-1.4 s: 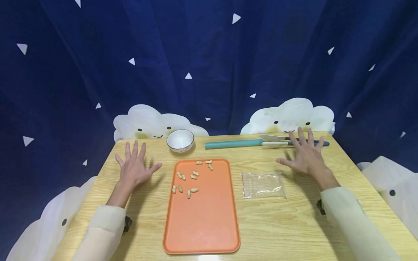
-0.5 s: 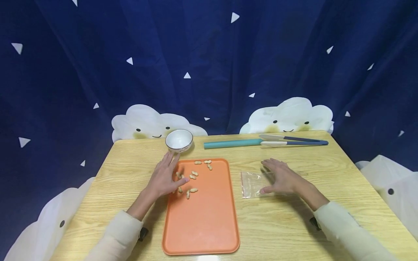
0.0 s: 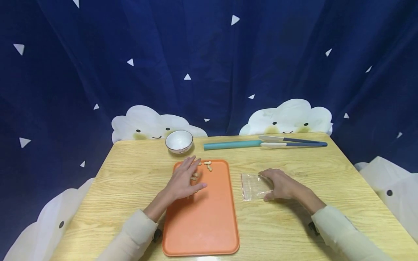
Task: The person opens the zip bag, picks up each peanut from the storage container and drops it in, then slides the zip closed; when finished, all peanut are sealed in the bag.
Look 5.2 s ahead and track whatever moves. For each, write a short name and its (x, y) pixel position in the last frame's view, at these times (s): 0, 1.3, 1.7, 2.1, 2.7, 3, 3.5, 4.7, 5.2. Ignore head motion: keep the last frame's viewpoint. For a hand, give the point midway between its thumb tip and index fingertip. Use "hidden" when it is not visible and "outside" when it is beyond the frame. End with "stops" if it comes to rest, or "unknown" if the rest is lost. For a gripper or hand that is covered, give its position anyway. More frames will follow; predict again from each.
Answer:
left hand: (205, 171) (231, 173) (239, 180) (243, 181) (246, 179) (248, 179) (252, 179) (253, 182) (255, 184)
right hand: (263, 186) (262, 184) (259, 184) (258, 185) (260, 178) (254, 179) (251, 182) (256, 182) (258, 184)

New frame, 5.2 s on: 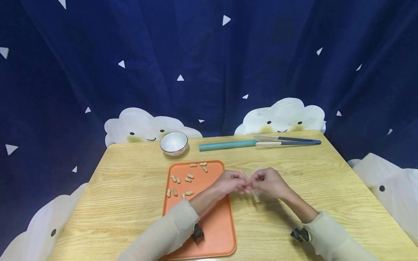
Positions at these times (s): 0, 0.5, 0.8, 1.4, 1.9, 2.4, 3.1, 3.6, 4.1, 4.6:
left hand: (250, 183) (247, 182) (246, 178) (247, 186) (245, 186) (242, 184) (242, 183) (243, 184) (233, 178) (190, 165)
right hand: (253, 184) (255, 181) (257, 179) (256, 183) (262, 179) (259, 185) (259, 181) (252, 177) (250, 181) (250, 180)

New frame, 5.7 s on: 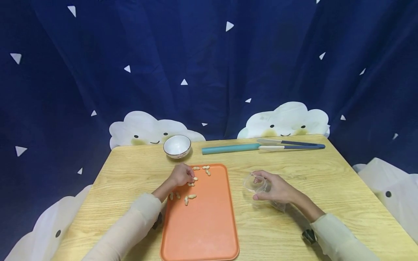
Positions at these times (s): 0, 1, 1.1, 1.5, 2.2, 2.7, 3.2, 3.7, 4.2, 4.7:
peanut in shell: (195, 178) (216, 172) (221, 171) (239, 177) hidden hidden hidden hidden hidden hidden
peanut in shell: (191, 184) (191, 184) (191, 184) (191, 184) (191, 184) (191, 184) (191, 184) (191, 185) (193, 184) (203, 180)
left hand: (196, 180) (218, 172) (222, 172) (241, 177) (236, 177) (206, 175) (193, 181) (191, 185) (195, 183) (206, 179)

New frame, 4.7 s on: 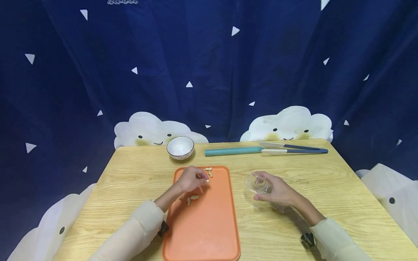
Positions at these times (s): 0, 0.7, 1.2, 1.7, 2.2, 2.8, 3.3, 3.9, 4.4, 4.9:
peanut in shell: (206, 181) (243, 178) (253, 183) hidden hidden hidden hidden hidden hidden hidden
peanut in shell: (184, 184) (184, 184) (184, 184) (184, 184) (184, 184) (184, 184) (186, 184) (188, 185) (194, 180) (214, 171)
left hand: (208, 181) (244, 177) (254, 182) (235, 176) (208, 174) (188, 177) (187, 184) (189, 186) (196, 180) (216, 171)

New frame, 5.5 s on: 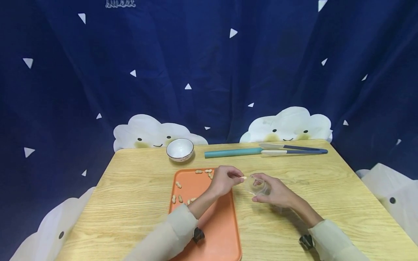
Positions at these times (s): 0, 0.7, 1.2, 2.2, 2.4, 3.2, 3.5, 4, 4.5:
peanut in shell: (178, 185) (178, 185) (179, 185) (180, 186) (181, 186) (187, 178) (198, 176) (224, 175) (240, 177)
left hand: (246, 178) (235, 179) (209, 177) (181, 185) (182, 186) (191, 179) (202, 177) (224, 175) (241, 177)

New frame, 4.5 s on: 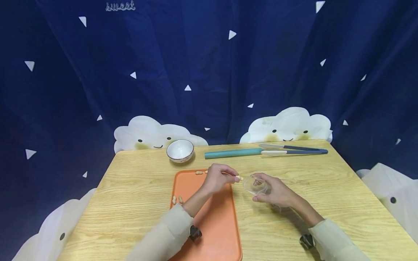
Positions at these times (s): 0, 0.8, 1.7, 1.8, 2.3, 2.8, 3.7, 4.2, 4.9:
peanut in shell: (199, 173) (199, 173) (199, 173) (199, 173) (200, 172) (199, 174) (207, 172) (225, 170) (251, 186)
left hand: (241, 178) (241, 180) (205, 169) (204, 169) (201, 172) (200, 175) (207, 173) (225, 171) (251, 182)

